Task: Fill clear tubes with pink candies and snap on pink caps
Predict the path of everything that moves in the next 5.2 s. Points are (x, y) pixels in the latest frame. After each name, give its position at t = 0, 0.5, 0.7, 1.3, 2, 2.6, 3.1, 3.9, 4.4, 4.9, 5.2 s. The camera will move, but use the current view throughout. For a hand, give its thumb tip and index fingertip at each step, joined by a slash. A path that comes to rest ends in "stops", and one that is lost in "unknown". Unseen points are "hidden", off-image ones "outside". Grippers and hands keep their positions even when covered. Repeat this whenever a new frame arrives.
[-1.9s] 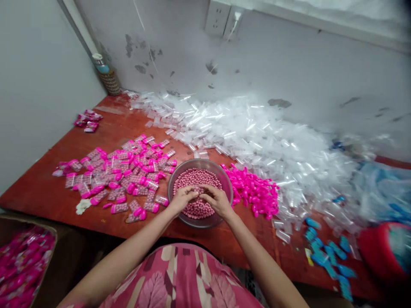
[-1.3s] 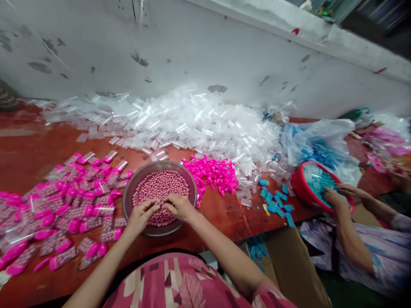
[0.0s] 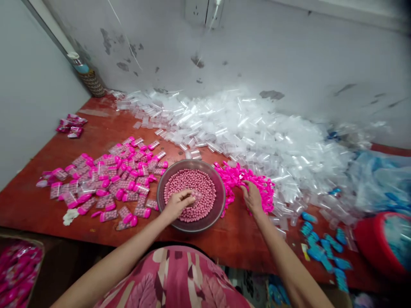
clear plastic tube: (191, 195) (192, 208) (188, 213) (186, 206) (178, 195) (187, 206) hidden hidden hidden hidden hidden
pink cap: (244, 186) (199, 206) (195, 210) (192, 204) (191, 192) (196, 206) hidden hidden hidden hidden hidden
clear plastic tube: hidden hidden hidden hidden hidden hidden (199, 163) (192, 153) (183, 189) (180, 201) (177, 198)
left hand: (196, 198)/(199, 194) (195, 211)/(201, 205) (190, 214)/(197, 210) (189, 207)/(195, 205) (181, 195)/(187, 188) (189, 207)/(197, 200) (143, 178)/(142, 168) (175, 168)/(176, 161) (183, 195)/(186, 184) (154, 198)/(157, 191) (164, 200)/(166, 189)
right hand: (242, 187)/(240, 183) (202, 210)/(197, 202) (198, 216)/(193, 207) (195, 206)/(191, 201) (203, 197)/(199, 186) (199, 203)/(193, 197) (201, 160)/(199, 159) (194, 156)/(194, 155) (182, 192)/(184, 180) (181, 201)/(178, 202) (177, 205)/(174, 194)

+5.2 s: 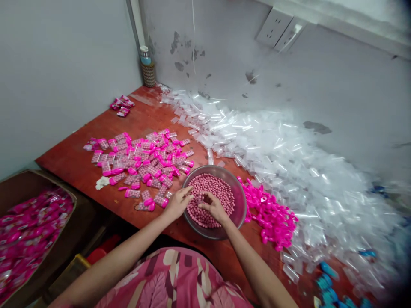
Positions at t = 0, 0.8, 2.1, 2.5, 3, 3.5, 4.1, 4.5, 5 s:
clear plastic tube: (200, 198) (208, 207) (210, 202) (221, 208) (238, 216) (227, 216) (219, 216) (217, 218) (217, 207)
pink cap: hidden hidden hidden (262, 213) (241, 223) (237, 215) (227, 216) (224, 218) (229, 213)
left hand: (192, 197)/(194, 186) (193, 192)/(193, 186) (211, 205)/(212, 200) (224, 210)/(224, 207) (239, 218)/(239, 216) (227, 219)/(229, 217) (222, 218)/(228, 216) (222, 219)/(226, 219) (221, 209)/(225, 206)
right hand: (199, 205)/(199, 194) (207, 204)/(206, 206) (252, 221)/(249, 214) (261, 218)/(257, 214) (236, 228)/(240, 211) (233, 222)/(235, 208) (228, 222)/(228, 211) (224, 224)/(223, 219) (241, 221)/(239, 214)

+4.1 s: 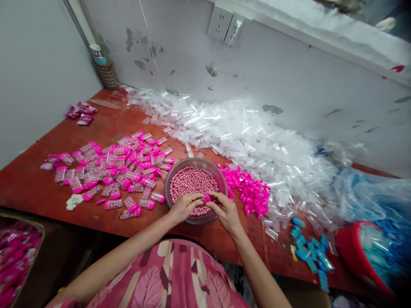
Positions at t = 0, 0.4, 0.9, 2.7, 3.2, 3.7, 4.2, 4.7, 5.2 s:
clear plastic tube: hidden hidden hidden (208, 151) (202, 161) (196, 173) (189, 187) (196, 192) (196, 199)
left hand: (203, 201)/(209, 199) (203, 203)/(208, 202) (201, 194)/(206, 191) (190, 167)/(188, 160) unknown
right hand: (209, 203)/(209, 194) (207, 206)/(205, 202) (220, 199)/(218, 194) (206, 153)/(206, 153) unknown

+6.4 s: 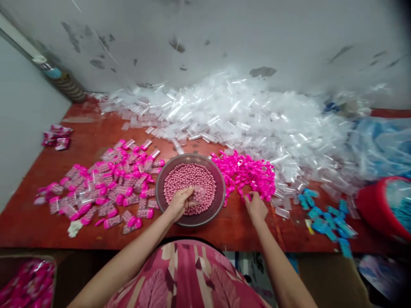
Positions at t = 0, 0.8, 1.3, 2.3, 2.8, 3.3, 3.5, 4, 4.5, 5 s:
clear plastic tube: (197, 192) (191, 202) (196, 210) (194, 206) (208, 218) (194, 213) (190, 217) (186, 220) (184, 219) (175, 201)
pink cap: (249, 198) (229, 223) (211, 242) (219, 224) (216, 216) (200, 213) (196, 215) (193, 218) (193, 218) (182, 199)
left hand: (193, 189)/(200, 188) (191, 205)/(195, 196) (196, 213)/(202, 207) (195, 210)/(198, 202) (209, 220)/(212, 214) (195, 217)/(202, 207) (193, 219)/(200, 212) (190, 222)/(199, 217) (186, 220)/(195, 210) (178, 201)/(184, 191)
right hand: (245, 195)/(249, 194) (231, 216)/(232, 216) (205, 216)/(198, 207) (216, 225)/(220, 221) (220, 222)/(218, 210) (206, 218)/(200, 206) (202, 219)/(195, 207) (200, 225)/(191, 212) (199, 214)/(192, 209) (185, 194)/(181, 191)

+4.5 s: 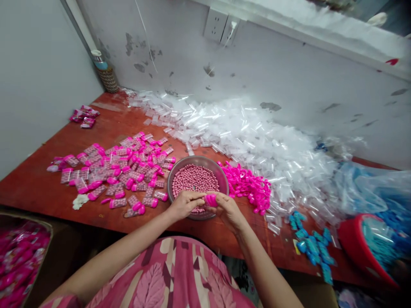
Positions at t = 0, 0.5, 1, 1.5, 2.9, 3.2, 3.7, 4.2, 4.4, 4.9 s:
clear plastic tube: (202, 200) (194, 186) hidden hidden hidden hidden hidden hidden hidden hidden
pink cap: (211, 200) (201, 185) hidden hidden hidden hidden hidden hidden hidden hidden
clear plastic tube: hidden hidden hidden (219, 149) (182, 186) (190, 181) (191, 185) (205, 190) (216, 196) (210, 197)
pink cap: hidden (233, 207) (233, 207) (233, 207) (233, 207) (233, 207) (233, 207) (232, 204) (236, 202) (214, 203)
left hand: (204, 201)/(211, 195) (197, 186)/(202, 180) (176, 171)/(175, 164) (186, 173)/(187, 168) (169, 183)/(171, 177) (189, 183)/(192, 177) (194, 188)/(195, 183) (206, 192)/(207, 190) (217, 196)/(219, 195) (211, 197)/(214, 197)
right hand: (217, 197)/(209, 194) (205, 181)/(199, 180) (227, 148)/(225, 145) (222, 148)/(220, 148) (183, 189)/(179, 182) (192, 186)/(190, 179) (214, 196)/(213, 189) (233, 204)/(235, 203) (235, 202)/(236, 199) (219, 199)/(216, 193)

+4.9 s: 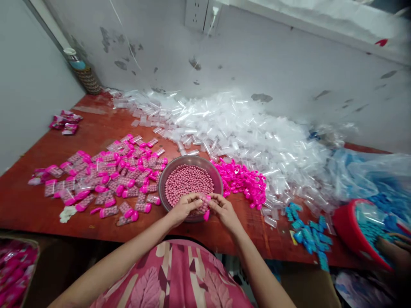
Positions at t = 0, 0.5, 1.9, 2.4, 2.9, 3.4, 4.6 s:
clear plastic tube: (202, 200) (193, 202) (182, 185) hidden hidden hidden hidden
pink cap: (207, 204) (200, 199) (190, 185) hidden hidden hidden hidden
clear plastic tube: hidden hidden hidden (214, 155) (211, 154) (191, 186) (184, 189)
left hand: (202, 201)/(206, 199) (194, 202)/(201, 200) (180, 185)/(185, 180) (168, 175)/(168, 169) (189, 173)/(190, 167) (190, 182)/(189, 182) (183, 191)/(186, 185)
right hand: (211, 202)/(208, 195) (201, 205)/(198, 198) (199, 180)/(193, 176) (215, 156)/(214, 154) (212, 155)/(212, 149) (195, 191)/(191, 180) (185, 197)/(183, 189)

